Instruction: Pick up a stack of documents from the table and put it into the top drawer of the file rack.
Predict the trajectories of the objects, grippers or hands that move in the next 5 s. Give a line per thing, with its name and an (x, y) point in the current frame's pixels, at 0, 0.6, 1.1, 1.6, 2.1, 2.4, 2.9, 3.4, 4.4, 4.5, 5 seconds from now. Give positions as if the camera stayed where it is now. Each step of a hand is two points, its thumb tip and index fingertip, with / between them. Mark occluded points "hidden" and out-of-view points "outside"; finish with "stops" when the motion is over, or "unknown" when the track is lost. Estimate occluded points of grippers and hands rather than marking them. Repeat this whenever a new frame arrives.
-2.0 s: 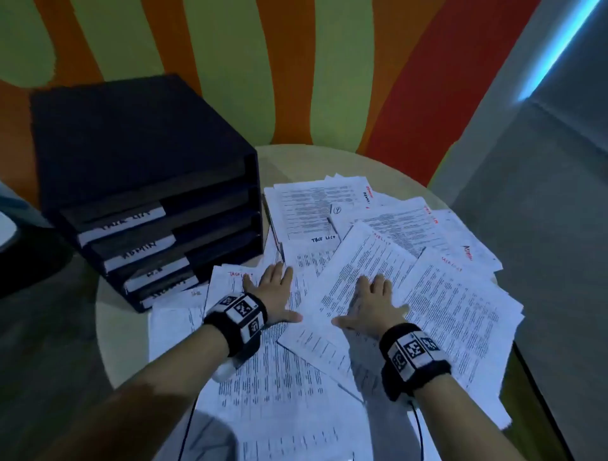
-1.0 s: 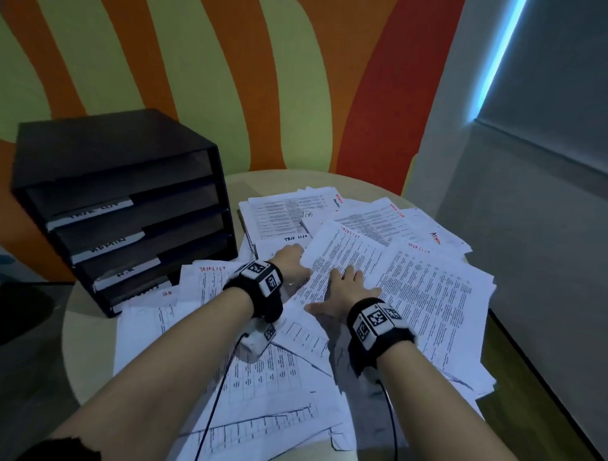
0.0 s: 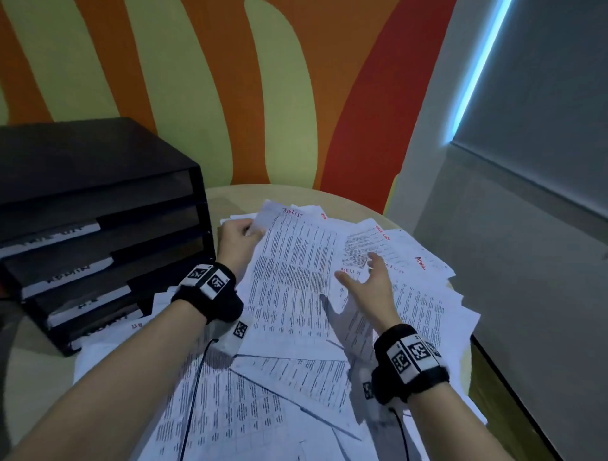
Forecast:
stack of printed task list sheets: (290, 280) (317, 241) (398, 326) (392, 329) (335, 293) (367, 300) (475, 331) (472, 338) (385, 266) (397, 247) (391, 259)
left hand: (266, 228)/(252, 237) (234, 215)/(242, 229) (302, 284)/(292, 272) (219, 189)/(222, 196) (288, 240)/(285, 237) (323, 265)/(303, 245) (377, 302)/(338, 263) (359, 289)/(357, 296) (340, 252)/(349, 246) (341, 233)/(350, 223) (358, 246)/(352, 248)
right hand: (336, 269)/(368, 250) (350, 235)/(352, 229) (436, 315)/(440, 303) (429, 315)/(431, 302) (392, 263)/(380, 274) (405, 296)/(406, 294) (515, 337)/(522, 328) (518, 345)/(518, 331) (428, 238)/(424, 234) (436, 227)/(443, 215) (427, 277)/(425, 269)

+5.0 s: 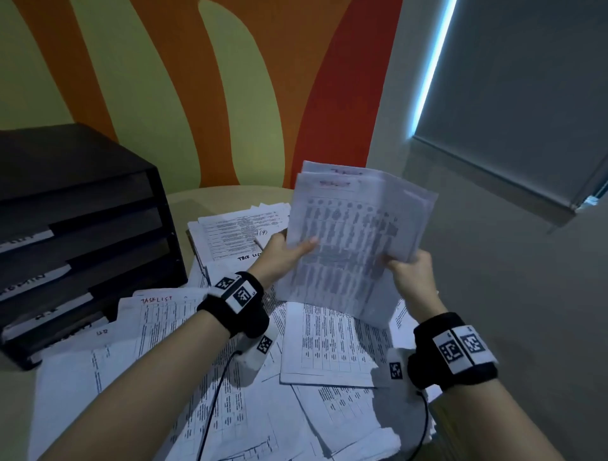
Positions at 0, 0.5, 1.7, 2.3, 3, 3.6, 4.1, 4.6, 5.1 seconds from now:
stack of printed task list sheets: (350, 245) (433, 281) (393, 305) (384, 302) (372, 281) (395, 290) (412, 299) (386, 275) (316, 267)
left hand: (317, 235)/(313, 237) (310, 297)/(283, 277) (303, 279)/(298, 255) (294, 270)/(282, 254) (272, 230)/(277, 223) (310, 281)/(264, 251) (290, 257)/(296, 261) (232, 209)/(238, 211) (270, 238)/(260, 218)
right hand: (383, 259)/(381, 251) (469, 287)/(473, 284) (430, 300)/(432, 297) (423, 299)/(424, 297) (394, 270)/(388, 266) (442, 303)/(436, 293) (458, 306)/(455, 294) (422, 287)/(415, 277) (356, 256)/(352, 241)

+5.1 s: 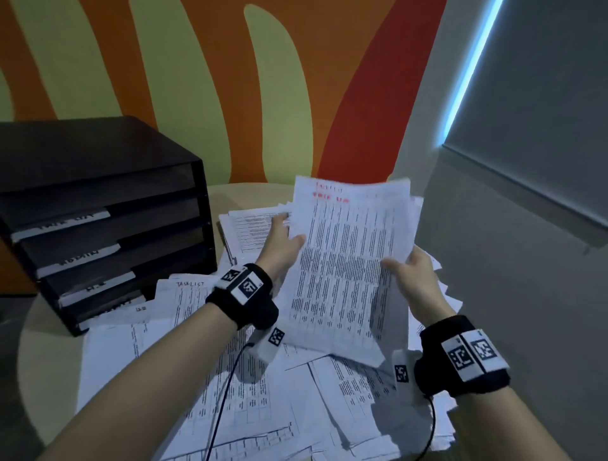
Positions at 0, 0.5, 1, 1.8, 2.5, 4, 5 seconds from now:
stack of printed task list sheets: (344, 266) (333, 243) (341, 256) (328, 275) (285, 270) (284, 252) (260, 241)
left hand: (301, 234)/(292, 214) (282, 236)/(280, 228) (177, 303)/(158, 283) (174, 276)/(185, 270) (227, 219)/(229, 212) (249, 237)/(248, 223) (186, 229)/(178, 211)
right hand: (385, 259)/(382, 243) (364, 253)/(366, 246) (369, 266)/(376, 266) (358, 279)/(359, 270) (333, 264)/(328, 266) (304, 248)/(310, 236) (320, 240)/(317, 237)

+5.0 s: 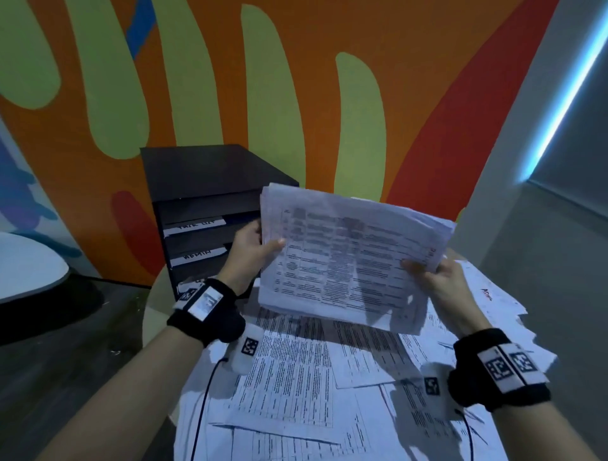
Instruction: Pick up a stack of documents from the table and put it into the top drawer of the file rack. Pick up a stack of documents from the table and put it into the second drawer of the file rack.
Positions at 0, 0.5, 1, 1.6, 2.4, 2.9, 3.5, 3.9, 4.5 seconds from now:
stack of printed task list sheets: (347, 259) (344, 281) (307, 259) (284, 250) (262, 227) (226, 211) (219, 206) stops
left hand: (285, 240)/(279, 225) (279, 244)/(276, 227) (140, 211)/(173, 191) (173, 190)/(173, 191) (168, 183)/(171, 190) (169, 183)/(174, 188) (169, 182)/(175, 190) (297, 216)/(300, 220) (395, 316)/(393, 275)
right hand: (404, 264)/(400, 260) (394, 275)/(391, 275) (360, 279)/(352, 269) (333, 275)/(325, 268) (292, 241)/(295, 226) (235, 209)/(244, 201) (237, 213)/(238, 213) (352, 262)/(357, 270) (421, 325)/(452, 318)

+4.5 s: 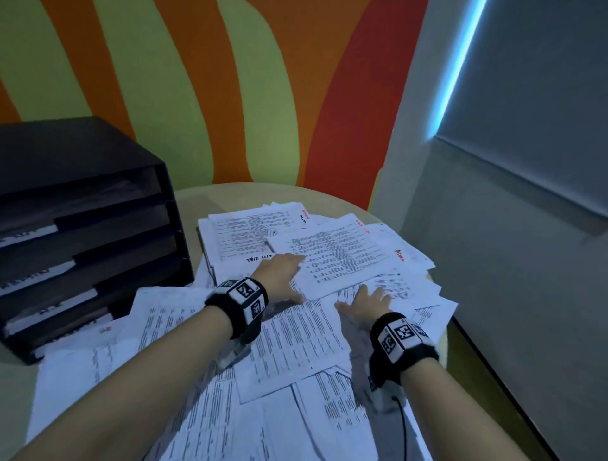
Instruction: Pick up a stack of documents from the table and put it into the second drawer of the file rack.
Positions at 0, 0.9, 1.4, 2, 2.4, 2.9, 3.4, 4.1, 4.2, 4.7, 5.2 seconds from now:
stack of printed task list sheets with circled mark: (334, 255) (341, 260) (368, 291) (364, 269) (349, 289) (352, 280) (323, 284) (385, 301) (385, 302) (381, 305) (377, 290)
left hand: (308, 299)/(304, 254) (317, 288)/(318, 294) (319, 293)/(309, 285) (222, 271)/(230, 264) (237, 269)/(231, 260) (192, 185)/(189, 175) (282, 250)/(281, 238) (302, 282)/(268, 263) (313, 281)/(277, 264) (270, 267)/(270, 267) (227, 235)/(233, 230)
right hand: (337, 301)/(368, 286) (374, 257)/(376, 285) (404, 291)/(402, 281) (395, 270)/(396, 262) (385, 283)/(384, 274) (388, 287)/(386, 284) (351, 249)/(350, 255) (428, 300)/(431, 290) (429, 299)/(432, 290) (426, 303)/(426, 294) (416, 295)/(414, 284)

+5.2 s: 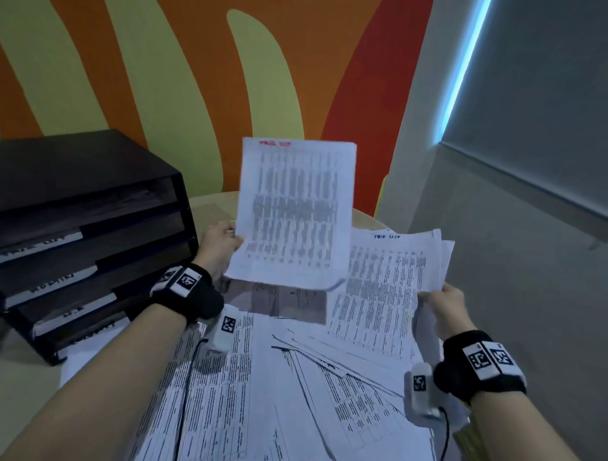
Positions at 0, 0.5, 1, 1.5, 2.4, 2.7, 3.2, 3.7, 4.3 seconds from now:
stack of printed task list sheets with circled mark: (385, 295) (359, 272) (389, 299) (395, 303) (358, 237) (330, 197) (302, 252) (291, 200) (250, 271)
left hand: (239, 241)/(245, 236) (294, 262)/(296, 262) (304, 288)/(260, 258) (252, 240)/(258, 233) (308, 238)/(293, 212) (277, 196)/(270, 181) (272, 208)/(285, 209) (199, 219)/(184, 191) (192, 265)/(195, 258)
right hand: (423, 299)/(421, 288) (434, 242)/(406, 250) (429, 300)/(427, 286) (437, 305)/(432, 291) (400, 235)/(402, 219) (376, 197)/(385, 182) (347, 219)/(370, 158) (371, 194)/(368, 188) (299, 271)/(301, 258)

